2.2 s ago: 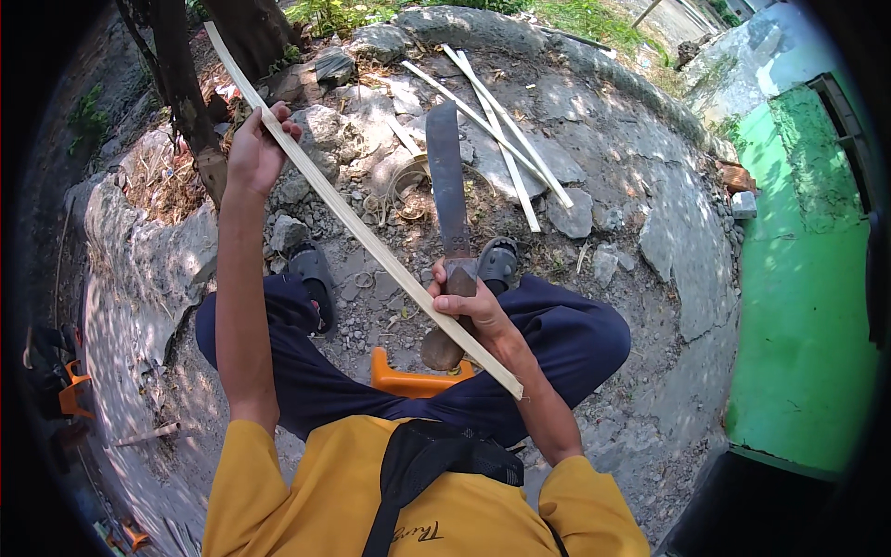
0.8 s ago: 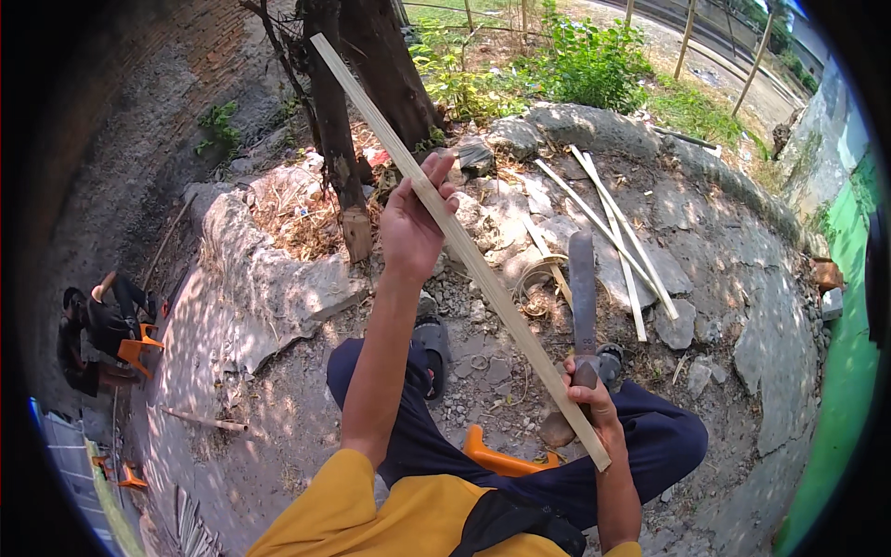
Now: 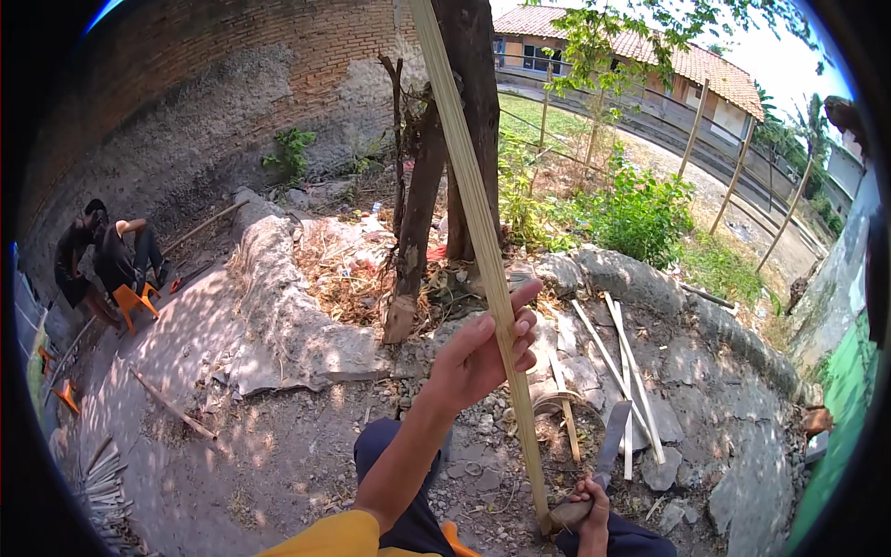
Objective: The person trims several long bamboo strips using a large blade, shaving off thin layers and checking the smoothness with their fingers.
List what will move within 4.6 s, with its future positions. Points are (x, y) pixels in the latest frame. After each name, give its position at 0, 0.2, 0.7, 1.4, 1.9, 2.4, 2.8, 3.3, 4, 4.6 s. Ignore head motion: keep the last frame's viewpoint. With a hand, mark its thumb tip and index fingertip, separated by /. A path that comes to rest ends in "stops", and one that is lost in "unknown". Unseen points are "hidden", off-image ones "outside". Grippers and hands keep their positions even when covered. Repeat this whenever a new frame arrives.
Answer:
long bamboo strip: (497, 292) (506, 282) (534, 267) (541, 264) (513, 324) (566, 356) (570, 354) (568, 356) (589, 480) outside
machete with wooden handle: (606, 462) (603, 454) (602, 457) (598, 459) (602, 455) (603, 450) (603, 448) (603, 448) (647, 414) (717, 440)
left hand: (488, 312)/(534, 283) (505, 336)/(544, 300) (534, 357)/(553, 311) (547, 359)/(565, 330) (542, 378)/(565, 356) (552, 394)/(565, 401) (555, 399)/(564, 403) (554, 396)/(567, 397) outside/(662, 530) unknown
right hand: (589, 477)/(590, 474) (588, 477)/(587, 473) (588, 475)/(585, 473) (588, 476)/(584, 475) (586, 476)/(584, 474) (591, 473)/(580, 482) (590, 471)/(579, 479) (587, 468)/(577, 476) (607, 477)/(604, 469) (672, 493)/(654, 489)

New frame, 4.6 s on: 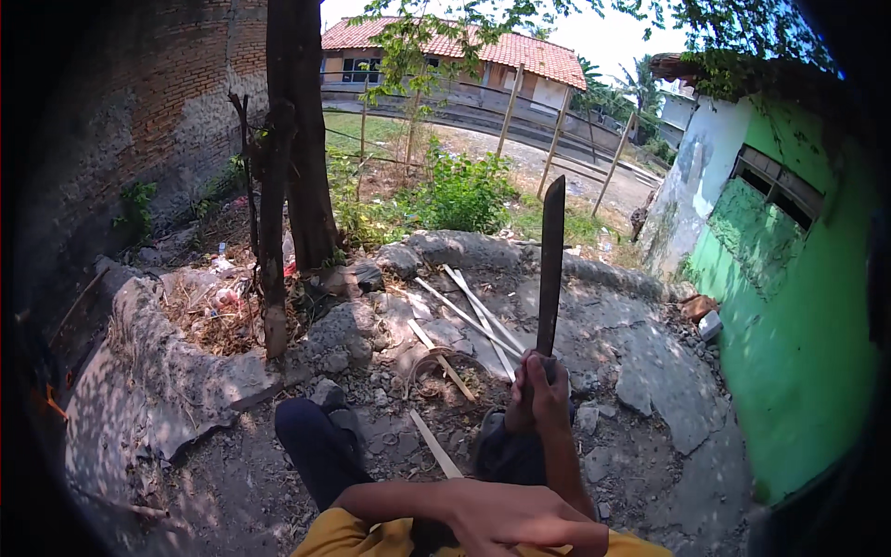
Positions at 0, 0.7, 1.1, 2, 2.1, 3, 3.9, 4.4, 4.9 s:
long bamboo strip: (441, 457) (481, 430) (472, 359) (457, 338) (472, 341) (483, 344) (484, 345) (480, 344) (469, 301)
machete with wooden handle: (548, 306) (634, 356) (627, 324) (535, 290) (538, 292) (510, 276) (510, 277) (496, 270) (517, 210)
left hand: outside (539, 534)/(576, 522) (471, 365)/(476, 354) (477, 347)/(465, 323) (479, 345)/(482, 332) (489, 344)/(499, 346) (492, 345)/(500, 350) (489, 346)/(497, 344) (500, 249)/(505, 246)
right hand: (535, 353)/(523, 361) (614, 402)/(597, 398) (611, 427)/(575, 399) (528, 456)/(512, 401) (529, 456)/(511, 401) (519, 467)/(491, 425) (515, 465)/(494, 417) (523, 463)/(502, 392) (555, 317)/(561, 253)

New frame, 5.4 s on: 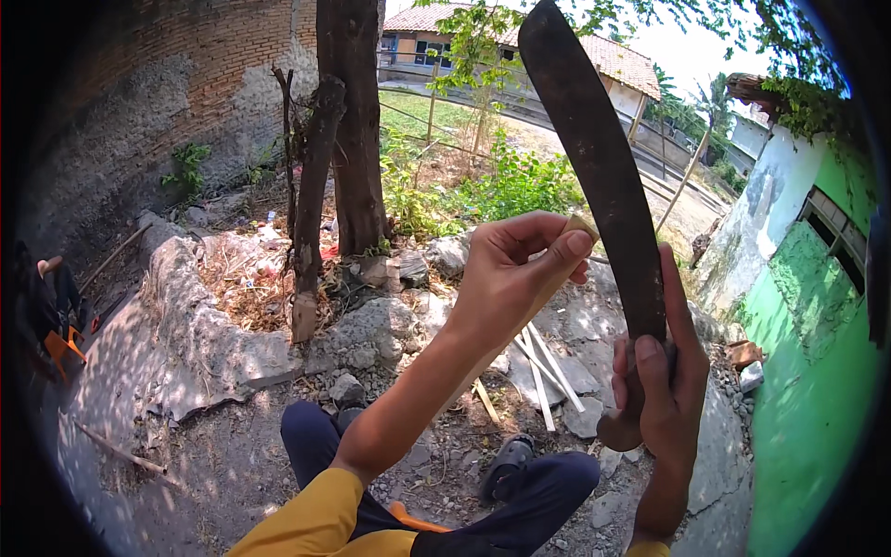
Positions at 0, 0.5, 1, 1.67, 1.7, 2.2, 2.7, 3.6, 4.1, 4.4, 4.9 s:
long bamboo strip: (579, 231) (492, 342) (549, 247) (533, 251) (541, 241) (547, 201) (502, 267) (498, 274) (512, 269) (496, 276) (466, 289)
machete with wooden handle: (622, 223) (610, 224) (614, 218) (607, 200) (614, 196) (653, 207) (570, 216) (600, 205) (690, 216) (678, 213) (531, 212)
left hand: (579, 236)/(586, 239) (563, 219)/(576, 222) (569, 211)/(578, 212) (549, 199)/(563, 202) (557, 195)/(570, 199) (549, 171)/(561, 172) (510, 217)/(527, 220) (496, 265)/(500, 305) (518, 241)/(523, 287) (507, 243)/(513, 289) (462, 277)/(475, 311)
right hand: (643, 331)/(660, 253) (636, 308)/(647, 233) (650, 292)/(663, 215) (632, 288)/(642, 207) (642, 284)/(653, 203) (656, 263)/(665, 192) (601, 308)/(610, 220) (629, 293)/(630, 202) (681, 260)/(685, 182) (672, 259)/(669, 202) (573, 309)/(576, 211)

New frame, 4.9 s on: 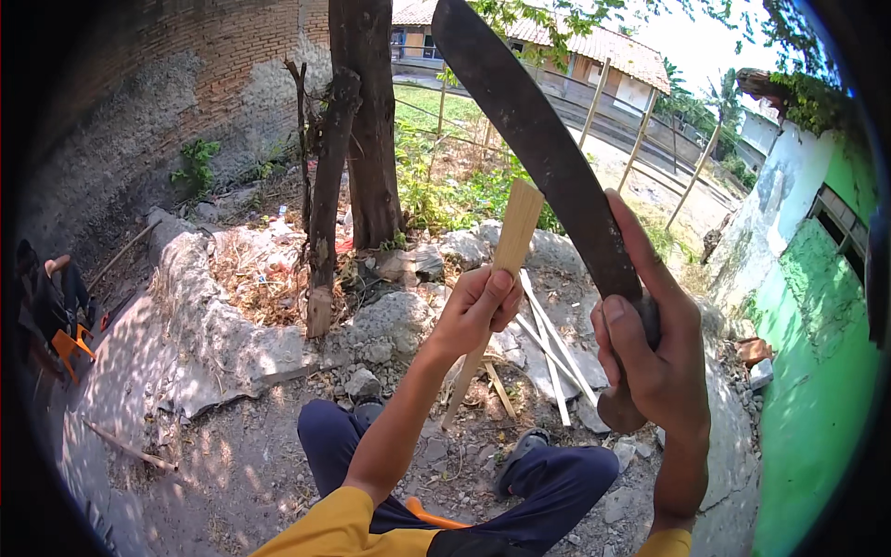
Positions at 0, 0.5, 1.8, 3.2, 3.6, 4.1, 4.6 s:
long bamboo strip: (501, 278) (502, 282) (527, 313) (551, 393) (545, 344) (561, 273) (543, 223)
machete with wooden handle: (578, 202) (578, 191) (592, 191) (570, 246) (619, 218) (717, 217) (678, 167)
left hand: (499, 266)/(509, 301) (502, 267)/(510, 304) (554, 246)/(565, 248) (586, 360)/(600, 345) (572, 288)/(589, 272) (544, 291)/(558, 297) (538, 226)/(551, 234)
right hand: (618, 298)/(620, 202) (622, 308)/(619, 208) (633, 325)/(633, 237) (635, 407)/(651, 303) (678, 331)/(665, 232) (729, 255)/(726, 182) (677, 201)/(670, 130)

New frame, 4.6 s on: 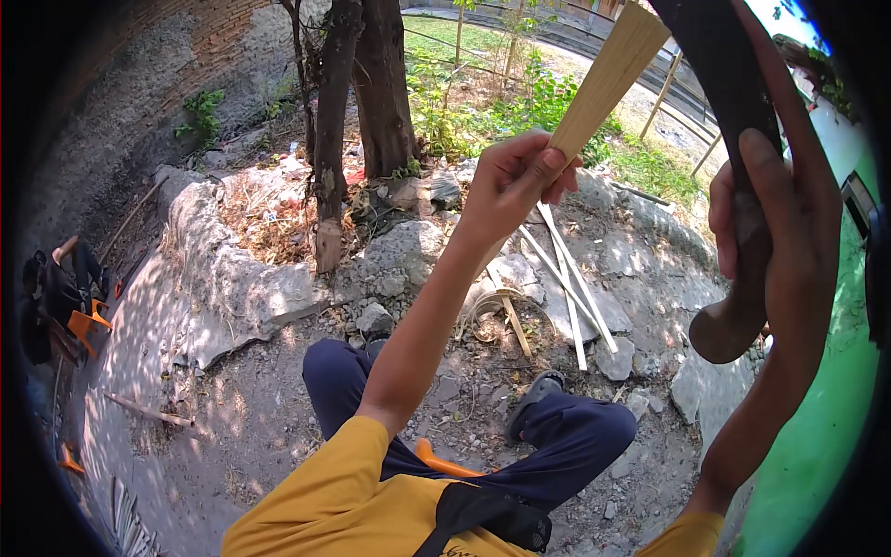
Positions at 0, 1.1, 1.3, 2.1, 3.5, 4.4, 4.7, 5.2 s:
long bamboo strip: (562, 150) (537, 185) (541, 189) (534, 242) (525, 255) (521, 284) (516, 282) (528, 273)
machete with wooden handle: (735, 91) (620, 82) (630, 87) (599, 119) (668, 140) (489, 161) (470, 167) (470, 164)
left hand: (557, 152)/(572, 164) (538, 178)/(551, 190) (541, 182)/(554, 194) (550, 151)/(584, 165) (561, 303)/(541, 257) (520, 281)/(555, 280) (514, 284)/(554, 284) (541, 283)/(566, 279)
right hand: (737, 131)/(721, 48) (668, 166)/(652, 66) (675, 176)/(661, 75) (654, 260)/(650, 142) (642, 391)/(725, 329) (597, 380)/(629, 324) (589, 380)/(621, 328) (587, 366)/(633, 314)

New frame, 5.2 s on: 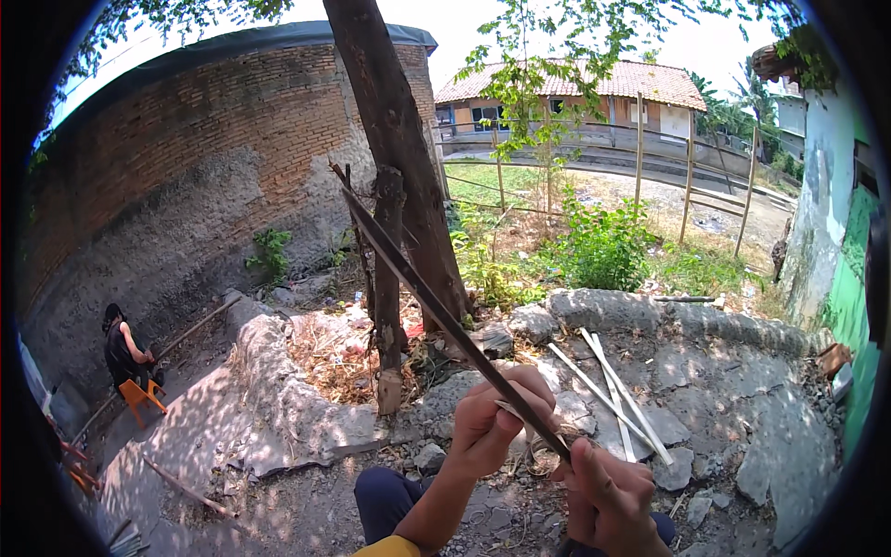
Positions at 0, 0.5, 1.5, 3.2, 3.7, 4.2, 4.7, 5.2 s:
long bamboo strip: (508, 409) (519, 405) (539, 397) (535, 351) (536, 355) (562, 351) (573, 337) (563, 354)
machete with wooden handle: (464, 341) (463, 353) (547, 313) hidden hidden (593, 301) (649, 250) (583, 260)
left hand: (509, 416)/(546, 411) (516, 411)/(555, 409) (546, 364)/(575, 339) (560, 343)/(543, 365) (559, 353)/(543, 371) (568, 357)/(561, 369) (584, 337)/(576, 352) (568, 358)/(560, 371)
right hand: (570, 475)/(577, 432) (587, 462)/(585, 419) (628, 425)/(616, 348) unknown

